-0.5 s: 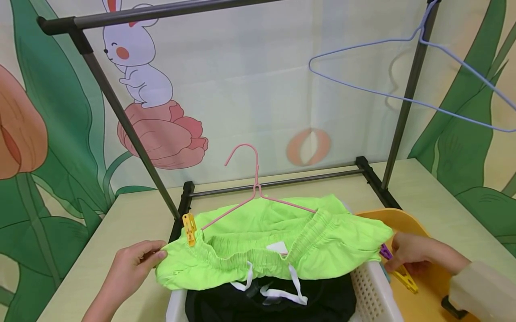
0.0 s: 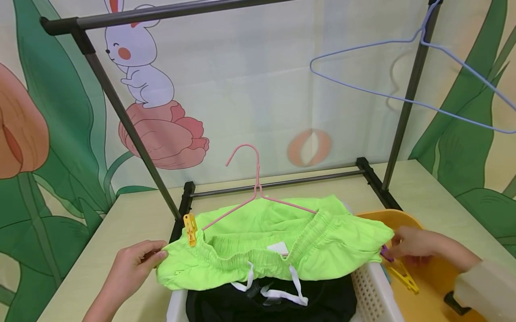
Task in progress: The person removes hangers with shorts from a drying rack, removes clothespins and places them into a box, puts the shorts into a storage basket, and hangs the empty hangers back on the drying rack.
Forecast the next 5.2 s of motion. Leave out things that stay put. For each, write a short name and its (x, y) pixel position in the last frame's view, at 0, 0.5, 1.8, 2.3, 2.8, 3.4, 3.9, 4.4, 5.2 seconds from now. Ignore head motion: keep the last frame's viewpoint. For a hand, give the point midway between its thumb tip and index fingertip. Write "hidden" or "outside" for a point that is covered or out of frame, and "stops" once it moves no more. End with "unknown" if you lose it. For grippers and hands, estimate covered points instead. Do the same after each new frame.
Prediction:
right hand: (369, 246) (370, 233) (359, 197) (353, 188) (345, 186) (333, 185) (321, 185) (303, 188) (274, 198)

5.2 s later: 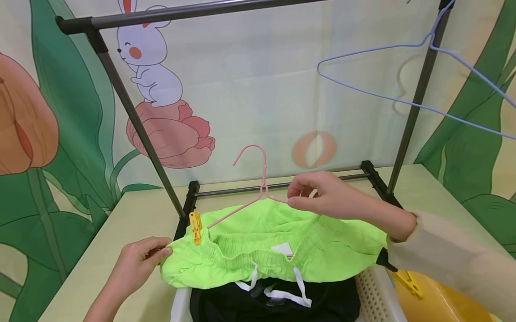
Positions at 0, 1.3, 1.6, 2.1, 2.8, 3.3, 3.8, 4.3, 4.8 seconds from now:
neon green shorts: (278, 243) (278, 244) (278, 244) (278, 244) (276, 243) (269, 245) (257, 247) (253, 246) (251, 246)
right hand: (281, 199) (241, 202) (232, 202) (220, 200) (204, 207) (197, 212) stops

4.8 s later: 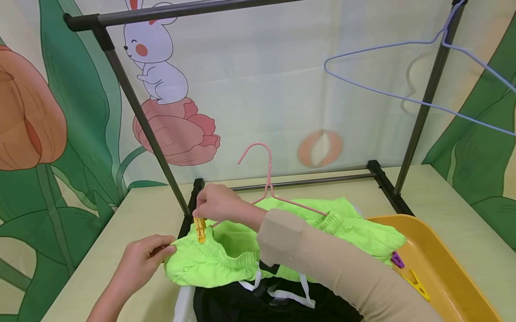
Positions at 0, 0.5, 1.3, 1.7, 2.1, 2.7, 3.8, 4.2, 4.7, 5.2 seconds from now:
orange-yellow clothespin: (200, 228) (199, 227) (198, 218) (198, 215) (198, 211) (204, 205) (205, 203) (208, 203) (212, 206) (220, 207)
neon green shorts: (255, 245) (254, 245) (256, 243) (257, 242) (258, 242) (264, 243) (274, 244) (276, 245) stops
right hand: (200, 211) (198, 209) (200, 201) (200, 199) (201, 196) (207, 189) (208, 191) (209, 190) (212, 193) (217, 193)

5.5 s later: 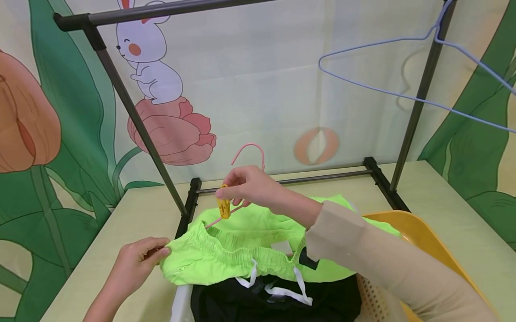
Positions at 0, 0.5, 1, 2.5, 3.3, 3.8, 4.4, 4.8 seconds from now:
orange-yellow clothespin: (224, 205) (240, 209) (262, 213) (324, 216) (349, 219) (364, 220) (375, 222) (386, 219)
right hand: (219, 190) (231, 192) (249, 194) (302, 197) (324, 199) (337, 201) (349, 203) (360, 199)

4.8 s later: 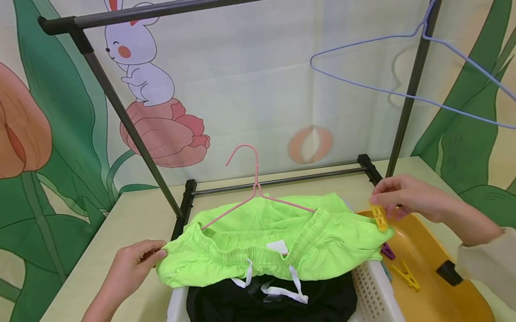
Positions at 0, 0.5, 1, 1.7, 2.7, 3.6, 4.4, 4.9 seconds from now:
orange-yellow clothespin: (379, 216) (389, 217) (398, 220) (396, 226) (397, 237) (397, 245) stops
right hand: (353, 197) (364, 197) (371, 201) (366, 211) (366, 218) (367, 222) stops

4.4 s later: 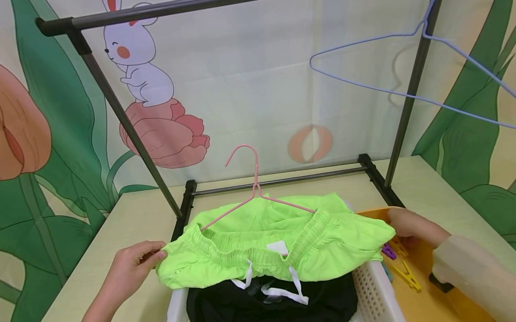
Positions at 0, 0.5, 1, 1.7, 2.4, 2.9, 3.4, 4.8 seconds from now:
left hand: (171, 241) (171, 240) (171, 240) (171, 240) (171, 240) (171, 239) (172, 238) (195, 229)
right hand: (369, 223) (369, 225) (368, 220) (354, 206) (333, 197) (320, 203) (314, 210) (316, 214)

